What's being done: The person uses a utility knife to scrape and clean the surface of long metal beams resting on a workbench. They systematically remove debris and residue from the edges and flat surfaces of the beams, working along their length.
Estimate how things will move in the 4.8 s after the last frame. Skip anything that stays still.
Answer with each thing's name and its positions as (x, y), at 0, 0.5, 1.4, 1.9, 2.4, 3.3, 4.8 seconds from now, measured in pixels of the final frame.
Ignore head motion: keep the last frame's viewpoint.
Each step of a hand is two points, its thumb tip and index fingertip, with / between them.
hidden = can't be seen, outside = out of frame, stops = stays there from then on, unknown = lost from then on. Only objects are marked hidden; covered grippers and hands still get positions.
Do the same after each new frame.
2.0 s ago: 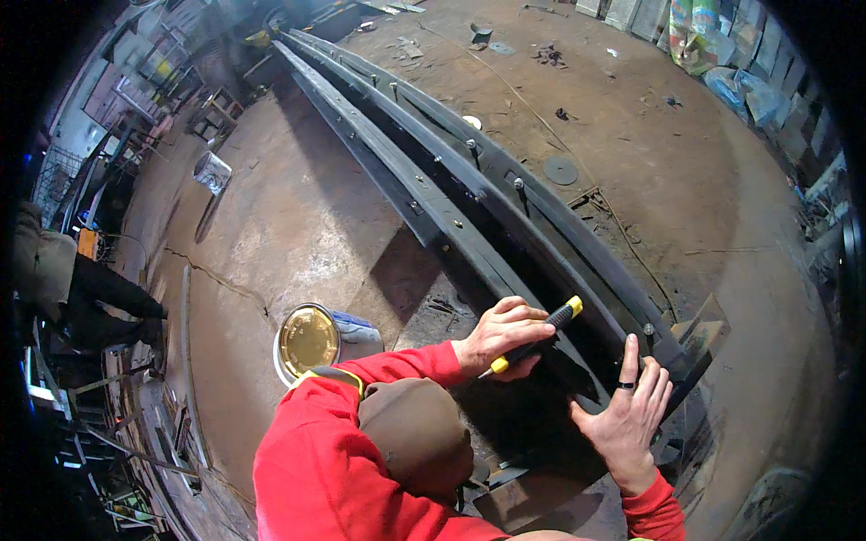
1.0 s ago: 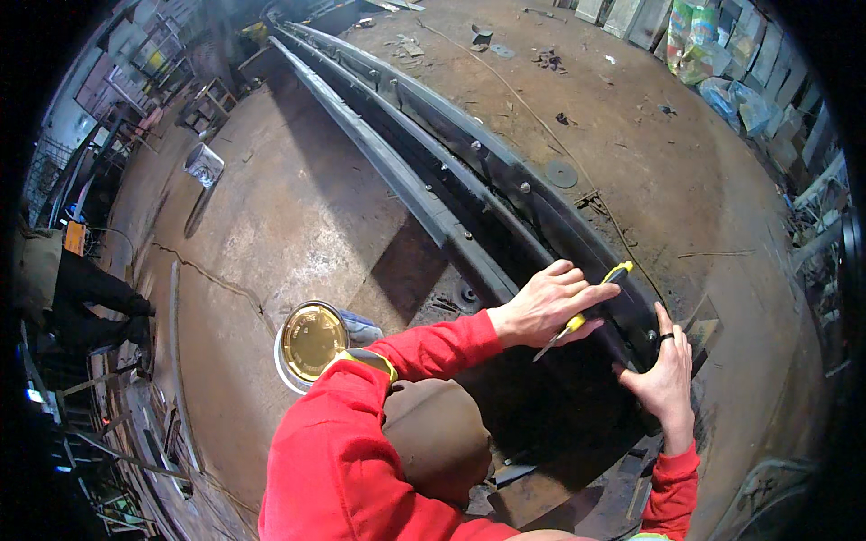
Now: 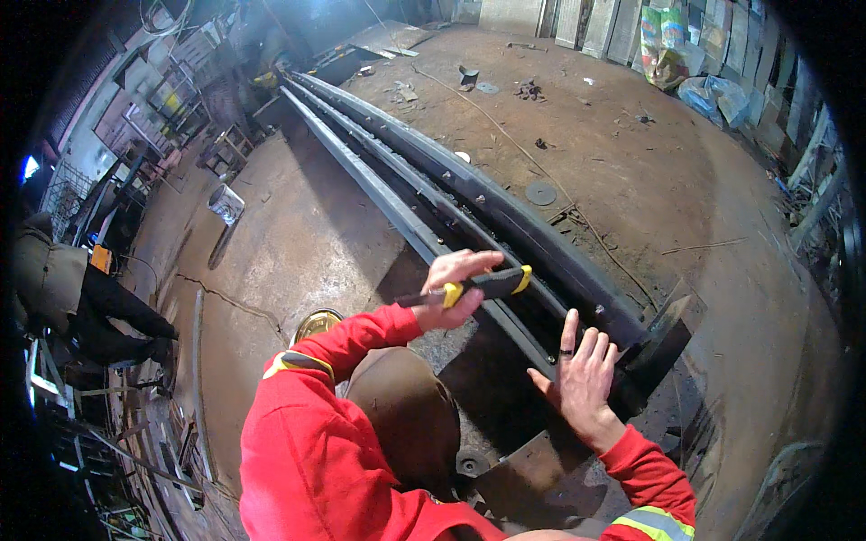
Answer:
yellow and black utility knife: (484, 285) (578, 278) (658, 273) (632, 264) (627, 265) (636, 213) (636, 230)
left hand: (480, 295)/(495, 259) (580, 288)/(593, 263) (657, 287)/(663, 270) (633, 277)/(618, 267) (626, 281)/(615, 268) (644, 240)/(626, 222) (627, 249)/(636, 220)
right hand: (537, 371)/(577, 309) (565, 330)/(605, 286) (574, 318)/(610, 285) (663, 303)/(669, 295) (706, 381)/(712, 383) (699, 363)/(703, 363) (692, 358)/(696, 362)

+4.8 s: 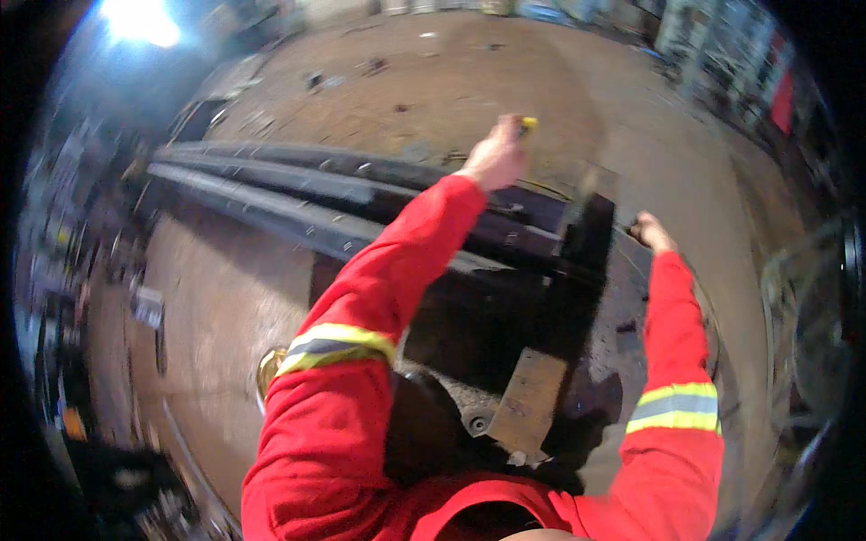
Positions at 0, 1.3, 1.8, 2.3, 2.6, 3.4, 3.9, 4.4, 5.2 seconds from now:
yellow and black utility knife: (522, 128) (334, 154) (262, 429) (224, 448) (262, 496) hidden hidden hidden (117, 292)
blue paint can with gold lid: (275, 372) (275, 372) (295, 375) (267, 432) (265, 501) hidden hidden (123, 326) (124, 283)
left hand: (521, 149)/(518, 119) (351, 193)/(349, 170) (270, 417)/(274, 421) (239, 471)/(250, 481) (262, 521)/(269, 525) (38, 289)/(45, 308) (99, 290)/(104, 304) (113, 326)/(117, 337) (115, 284)/(119, 289)
right hand: (635, 225)/(641, 227) (655, 231)/(656, 235) (636, 263)/(636, 265) (736, 387)/(732, 398) unknown

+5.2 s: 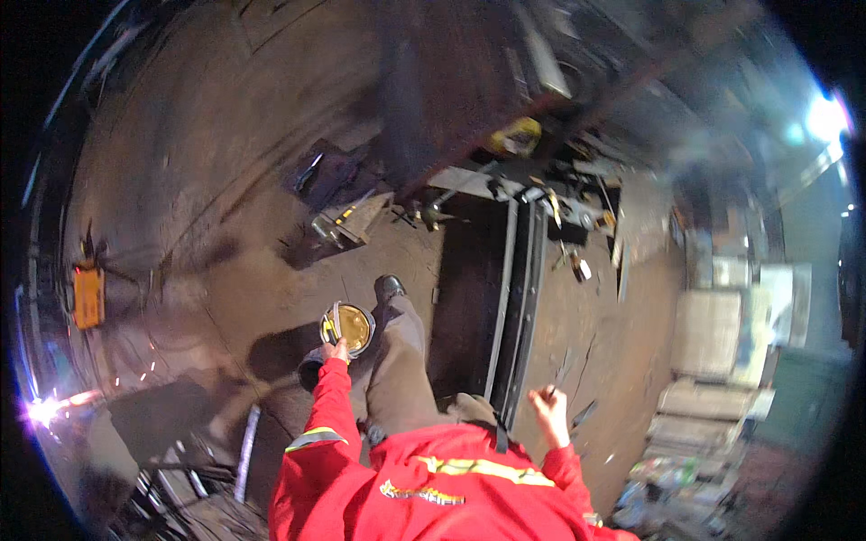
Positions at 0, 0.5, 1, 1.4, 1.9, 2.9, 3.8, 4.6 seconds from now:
yellow and black utility knife: (329, 331) (342, 327) (311, 213) (338, 196) (338, 196) (338, 196) (338, 196) hidden
blue paint can with gold lid: (349, 329) (349, 305) stops
green glass bottle: hidden (427, 211) (431, 214) hidden hidden (432, 213) (533, 257) (669, 271)
green glass bottle: hidden (412, 207) (421, 222) hidden hidden (421, 216) (527, 278) (656, 261)
green glass bottle: hidden hidden hidden hidden (328, 236) (311, 255) (322, 337) (579, 241)
left hand: (341, 338)/(338, 347) (350, 326)/(348, 331) (323, 221)/(311, 217) (314, 194)/(310, 192) (343, 244)/(336, 254) (317, 258)/(315, 262) (320, 334)/(320, 341) (571, 256)/(567, 242)
right hand: (530, 391)/(533, 398) (442, 268)/(447, 266) (418, 233)/(439, 229) (442, 237)/(451, 231) (447, 220)/(452, 216) (433, 229)/(443, 235) (551, 300)/(540, 316) (646, 302)/(642, 297)

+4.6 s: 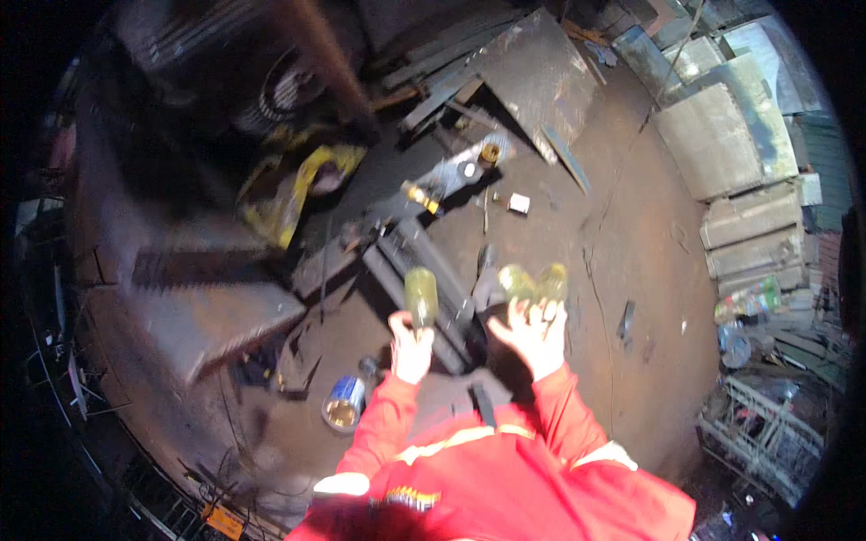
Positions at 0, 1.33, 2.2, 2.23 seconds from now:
green glass bottle: (552, 287) (573, 270) (563, 319) (563, 320)
green glass bottle: (520, 287) (554, 270) (547, 324) (547, 325)
green glass bottle: (421, 298) (537, 269) (531, 327) (531, 329)
brown bottle with white label: (516, 203) (516, 203) (504, 222) (502, 223)
left hand: (420, 332)/(405, 319) (537, 273)/(526, 273) (488, 235)/(478, 230) (488, 237)/(478, 233)
right hand: (559, 307)/(545, 312) (574, 285)/(562, 286) (566, 338)/(559, 341) (563, 339)/(557, 342)

